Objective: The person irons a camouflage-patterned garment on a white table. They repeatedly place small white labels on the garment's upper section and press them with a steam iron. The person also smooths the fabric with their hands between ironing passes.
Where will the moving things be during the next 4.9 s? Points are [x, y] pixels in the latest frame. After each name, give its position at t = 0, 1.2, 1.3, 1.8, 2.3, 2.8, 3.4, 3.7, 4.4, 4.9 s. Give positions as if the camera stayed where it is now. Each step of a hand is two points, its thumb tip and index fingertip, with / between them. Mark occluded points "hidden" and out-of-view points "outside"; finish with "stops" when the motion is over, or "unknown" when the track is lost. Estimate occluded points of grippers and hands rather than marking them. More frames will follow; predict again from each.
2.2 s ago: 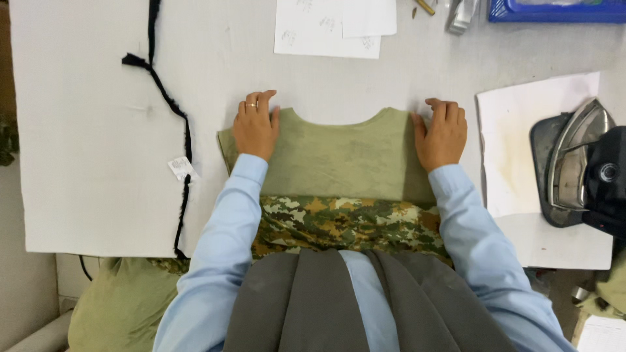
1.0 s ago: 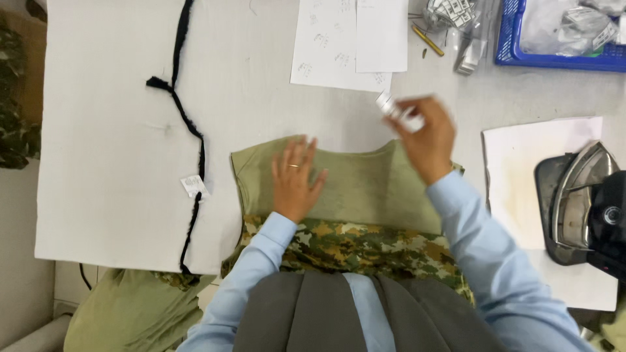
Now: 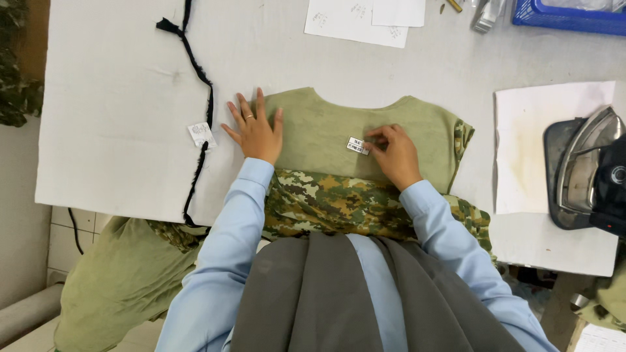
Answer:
black and chrome steam iron: [597, 172] [597, 172] [597, 172] [597, 172] [473, 150] [340, 125] [593, 168] [597, 173] stops
green camouflage garment panel: hidden hidden hidden hidden hidden hidden hidden [365, 199] [367, 160] [365, 146]
left hand: [281, 118]/[260, 97] [347, 145]/[318, 100] [346, 144]/[318, 100] [336, 134]/[314, 96] [270, 115]/[254, 92] [255, 114]/[253, 95] [264, 120]/[257, 102] [355, 205]/[358, 193] [294, 154]/[297, 143] [344, 160]/[350, 127]
right hand: [365, 150]/[371, 141] [369, 142]/[391, 139] [370, 142]/[391, 140] [392, 146]/[413, 132] unknown

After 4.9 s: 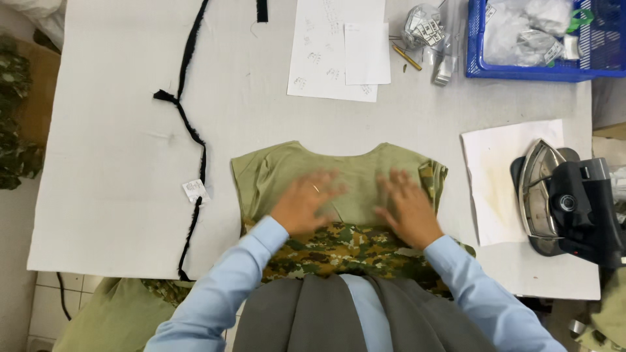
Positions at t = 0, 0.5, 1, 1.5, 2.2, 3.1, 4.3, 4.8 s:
black and chrome steam iron: [565, 202] [565, 202] [565, 202] [565, 202] [565, 202] [553, 194] [530, 199] [565, 205]
small white printed label: hidden hidden [438, 31] [356, 200] [339, 183] stops
left hand: [331, 207]/[334, 177] [318, 187]/[312, 159] [318, 186]/[310, 158] [353, 197]/[356, 197] [332, 190]/[302, 158] [283, 171]/[269, 153] [247, 165]/[244, 162] [340, 238]/[341, 227]
right hand: [386, 204]/[392, 177] [439, 50]/[439, 49] [427, 40]/[431, 32] [358, 208]/[366, 189] [349, 191]/[369, 182] [526, 159]/[545, 156] [512, 165]/[539, 167] [402, 244]/[413, 227]

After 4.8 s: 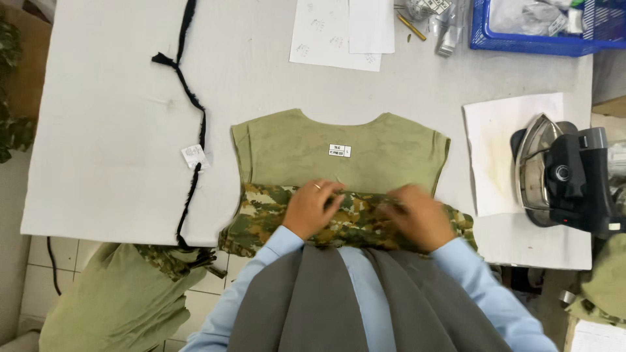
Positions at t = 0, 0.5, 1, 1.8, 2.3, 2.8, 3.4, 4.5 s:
small white printed label: hidden hidden hidden hidden outside [407, 34] [351, 178] [346, 149]
green camouflage garment panel: hidden [351, 219] [348, 212] [349, 160] stops
left hand: [340, 202]/[341, 192] [340, 228]/[340, 222] [277, 216]/[281, 202] [324, 171]/[319, 147] [299, 142]/[274, 117] [311, 140]/[293, 112] [354, 177]/[352, 160] [317, 142]/[292, 117]
right hand: [400, 212]/[412, 195] [373, 226]/[371, 220] [422, 229]/[413, 213] [395, 169]/[403, 142] [436, 9]/[437, 3] [406, 44]/[408, 31] [358, 184]/[360, 176] [369, 152]/[383, 150]

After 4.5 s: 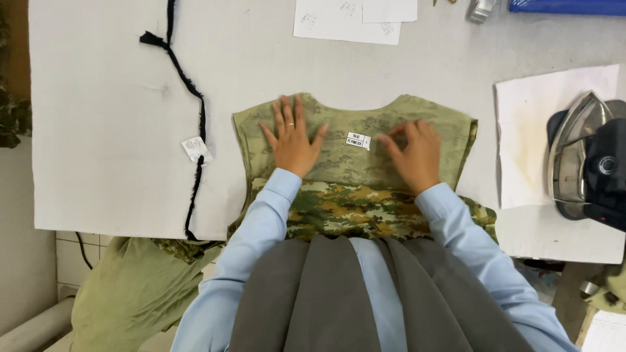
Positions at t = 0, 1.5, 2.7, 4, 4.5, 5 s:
black and chrome steam iron: [593, 162] [503, 131] [602, 168] stops
left hand: [325, 130]/[298, 102] [264, 119]/[258, 103] [346, 181]/[344, 172] [289, 105]/[283, 103] [296, 126]/[278, 100] [292, 120]/[269, 95]
right hand: [384, 141]/[399, 139] [478, 134]/[499, 110] [432, 208]/[444, 186] [436, 118]/[449, 113] [449, 97]/[462, 76] outside

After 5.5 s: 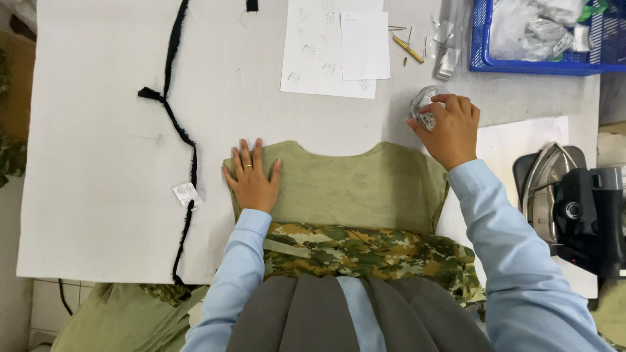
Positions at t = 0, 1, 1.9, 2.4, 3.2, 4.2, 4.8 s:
black and chrome steam iron: [571, 207] [571, 207] [571, 207] [571, 207] [571, 207] [564, 210] [355, 185]
small white printed label: hidden [381, 174] [337, 191] [338, 190] [342, 182] stops
left hand: [281, 169]/[261, 147] [357, 207]/[353, 181] [332, 195]/[330, 188] [333, 195]/[331, 186] [325, 188]/[297, 160] [259, 173]/[241, 161] [246, 169]/[233, 168]
right hand: [418, 130]/[427, 122] [399, 172]/[398, 160] [457, 181]/[464, 185] [444, 180]/[452, 174] [354, 190]/[370, 182] [579, 182]/[579, 181] [323, 208]/[334, 182]

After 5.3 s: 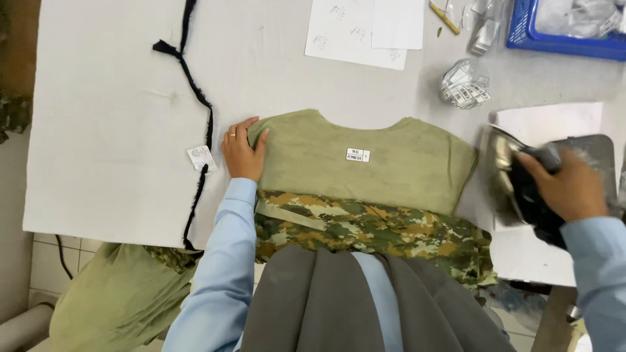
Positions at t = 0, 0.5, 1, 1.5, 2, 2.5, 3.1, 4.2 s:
black and chrome steam iron: [538, 186] [562, 196] [586, 206] stops
green camouflage garment panel: hidden [357, 223] [350, 196] [369, 188] [367, 165] stops
left hand: [268, 136]/[259, 127] [309, 222]/[303, 219] [301, 197]/[295, 192] [301, 164]/[302, 166] [312, 135]/[295, 131] [305, 122]/[300, 119] [325, 126]/[324, 105] [374, 174]/[374, 139]

